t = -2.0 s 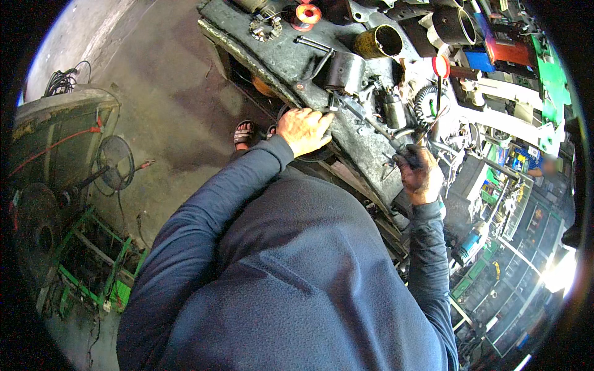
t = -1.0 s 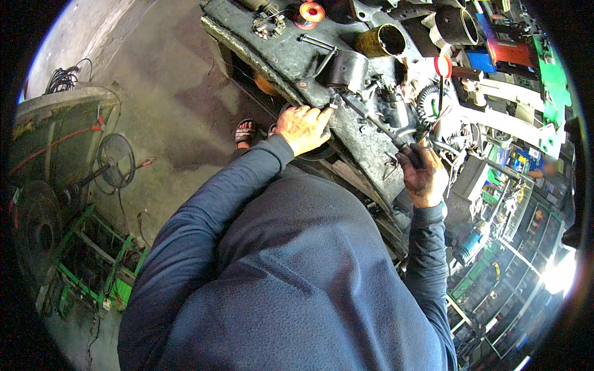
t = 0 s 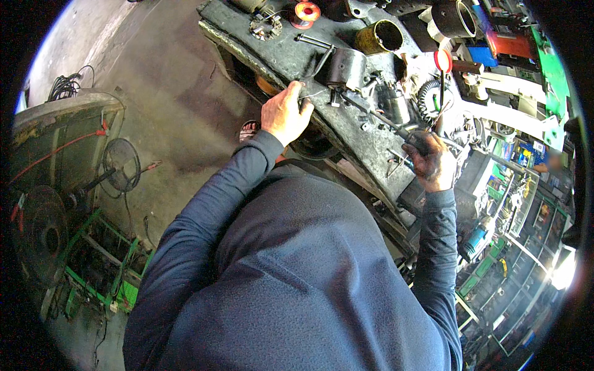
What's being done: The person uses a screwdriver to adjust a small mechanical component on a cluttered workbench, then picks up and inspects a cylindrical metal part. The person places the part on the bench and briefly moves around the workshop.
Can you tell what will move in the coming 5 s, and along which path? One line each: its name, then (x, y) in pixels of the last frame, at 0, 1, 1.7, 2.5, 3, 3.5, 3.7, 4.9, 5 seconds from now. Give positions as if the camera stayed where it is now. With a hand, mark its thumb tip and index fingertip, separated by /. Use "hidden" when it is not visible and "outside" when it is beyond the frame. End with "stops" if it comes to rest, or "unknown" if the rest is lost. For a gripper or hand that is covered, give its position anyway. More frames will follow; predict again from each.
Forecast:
left hand: (309, 103)/(300, 86) (317, 101)/(309, 95) (316, 103)/(309, 94) (320, 101)/(312, 92) (319, 99)/(312, 92) (323, 99)/(315, 92) (324, 99)/(316, 92) (319, 103)/(313, 94) (319, 103)/(313, 94)
right hand: (406, 147)/(416, 135) (404, 155)/(412, 146) (405, 149)/(413, 140) (403, 150)/(410, 142) (403, 151)/(412, 143) (401, 152)/(410, 144) (401, 151)/(410, 144) (398, 157)/(407, 150) (397, 157)/(406, 149)

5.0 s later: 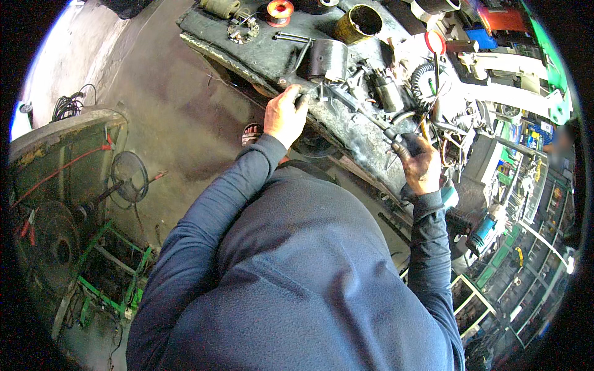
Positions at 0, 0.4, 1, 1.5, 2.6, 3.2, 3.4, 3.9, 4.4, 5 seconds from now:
left hand: (306, 99)/(300, 90) (308, 97)/(302, 89) (310, 97)/(302, 87) (329, 107)/(311, 92) (329, 108)/(313, 88) (306, 94)/(299, 86) (306, 92)/(302, 85) (309, 91)/(304, 84) stops

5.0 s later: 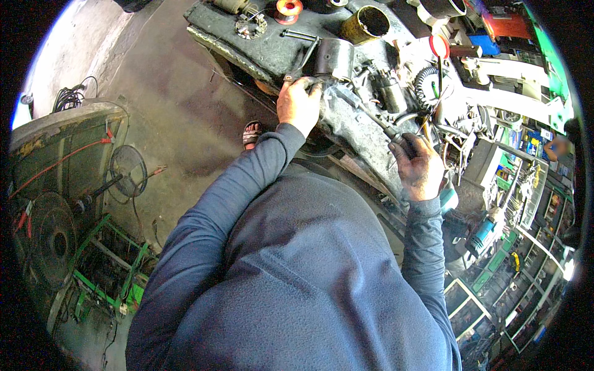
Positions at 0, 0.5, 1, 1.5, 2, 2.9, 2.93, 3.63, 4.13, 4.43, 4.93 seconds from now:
large soldering iron: (373, 119) (376, 139) (369, 139) (373, 131) (372, 129) (373, 130) (373, 131) (373, 128) stops
length of thin solder wire: (273, 100) (255, 91) (253, 93) (258, 95) (260, 100) (263, 104) (263, 105) (263, 103) (265, 105) stops
left hand: (317, 86)/(311, 82) (298, 101)/(296, 92) (291, 102)/(290, 98) (303, 97)/(291, 84) (307, 97)/(292, 83) (310, 99)/(293, 86) (311, 99)/(293, 87) (306, 98)/(290, 86) (312, 98)/(293, 84) stops
right hand: (392, 147)/(405, 139) (392, 168)/(400, 163) (384, 166)/(389, 159) (393, 156)/(394, 152) (395, 150)/(393, 150) stops

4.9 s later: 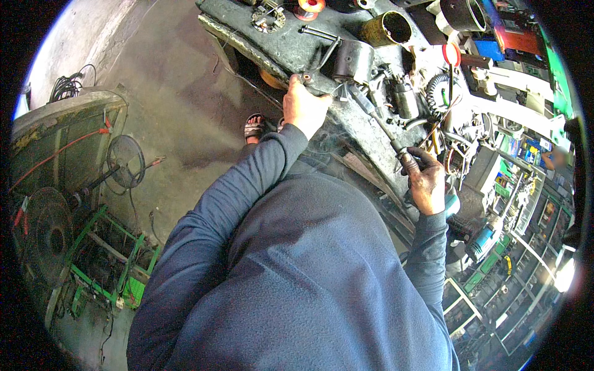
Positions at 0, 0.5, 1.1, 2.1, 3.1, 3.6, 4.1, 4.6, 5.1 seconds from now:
large soldering iron: (385, 129) (386, 130) (382, 131) (373, 144) (396, 121) (395, 120) (397, 119) (395, 121) (394, 122)
length of thin solder wire: (278, 104) (278, 105) (275, 99) (261, 87) (276, 100) (279, 99) stops
left hand: (329, 98)/(305, 81) (331, 98)/(305, 82) (327, 97)/(303, 82) (271, 112)/(273, 102) (327, 95)/(306, 85) (328, 93)/(309, 83) stops
right hand: (403, 155)/(405, 153) (403, 156)/(406, 153) (400, 157)/(403, 153) (387, 172)/(389, 165) (417, 153)/(426, 139) (415, 151)/(422, 138) (417, 149)/(424, 134) (415, 152)/(423, 139) (410, 155)/(420, 141)

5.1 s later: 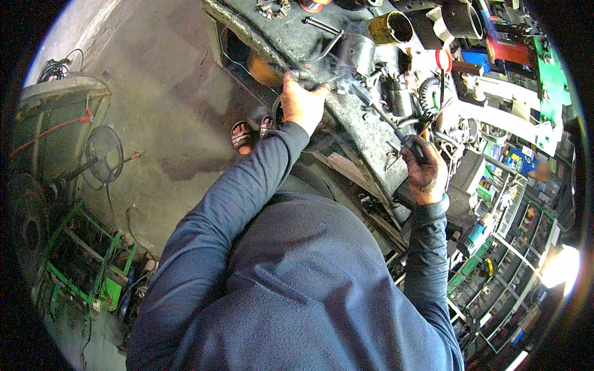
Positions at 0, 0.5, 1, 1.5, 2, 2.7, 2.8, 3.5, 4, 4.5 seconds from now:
length of thin solder wire: (274, 90) (275, 91) (274, 91) (264, 84) (275, 92) (275, 100) (274, 100) (273, 79) (273, 80) (261, 82)
left hand: (327, 86)/(303, 74) (330, 85)/(306, 71) (331, 85)/(303, 71) (315, 93)/(300, 83) (329, 108)/(322, 93) (335, 102)/(331, 87) (335, 102)/(331, 88) (333, 103)/(329, 87) (338, 102)/(320, 78) (319, 117)/(310, 92)
right hand: (404, 151)/(413, 138) (404, 151)/(413, 138) (403, 151)/(412, 139) (404, 164)/(413, 152) (401, 152)/(409, 139) (404, 147)/(411, 133) (403, 149)/(409, 135) (397, 150)/(405, 136) stops

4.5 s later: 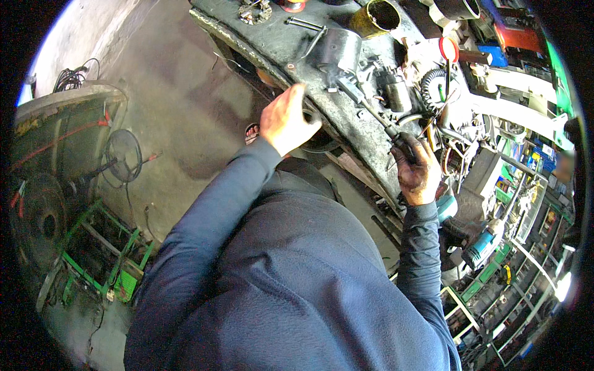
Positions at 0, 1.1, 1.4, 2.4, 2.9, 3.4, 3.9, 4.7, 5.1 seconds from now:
large soldering iron: (379, 118) (376, 118) (378, 129) (377, 133) (374, 133) (372, 127) (372, 125) stops
length of thin solder wire: (253, 85) (227, 100) (222, 103) (229, 105) (255, 86) (254, 93) stops
left hand: (314, 117)/(302, 92) (266, 177)/(265, 163) (260, 179)/(258, 164) (257, 164)/(253, 149) (297, 91)/(297, 86) (303, 85)/(298, 82) (306, 90)/(292, 77) stops
right hand: (394, 150)/(402, 137) (392, 152)/(402, 139) (395, 164)/(406, 150) (396, 168)/(405, 155) (388, 166)/(396, 157) (386, 160)/(392, 152) (387, 158)/(395, 149) stops

